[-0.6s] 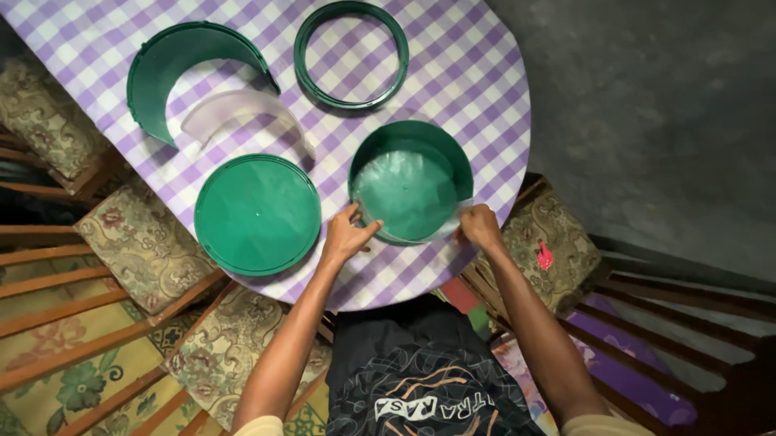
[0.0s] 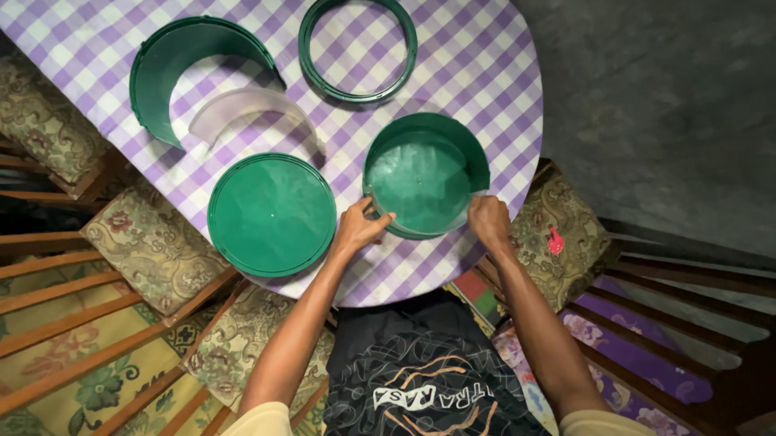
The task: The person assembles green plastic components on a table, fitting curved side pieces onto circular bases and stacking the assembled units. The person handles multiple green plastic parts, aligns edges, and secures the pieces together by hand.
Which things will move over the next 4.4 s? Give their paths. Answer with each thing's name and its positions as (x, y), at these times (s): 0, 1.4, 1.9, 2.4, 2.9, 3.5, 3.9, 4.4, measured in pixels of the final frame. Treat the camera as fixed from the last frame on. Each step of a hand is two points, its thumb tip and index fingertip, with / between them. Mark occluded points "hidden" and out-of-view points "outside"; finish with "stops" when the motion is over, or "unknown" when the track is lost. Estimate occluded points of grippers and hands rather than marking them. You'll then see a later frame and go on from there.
left hand: (391, 216)/(376, 199) (375, 207)/(359, 207) (386, 209)/(372, 210) (384, 203)/(366, 203) (382, 204)/(368, 204) (373, 194)/(361, 175) (372, 194)/(362, 181) (372, 201)/(359, 189)
right hand: (477, 195)/(478, 209) (483, 189)/(492, 198) (476, 182)/(479, 200) (474, 182)/(475, 205) (473, 186)/(472, 213) (480, 188)/(485, 173) (479, 188)/(484, 174) (499, 183)/(502, 169)

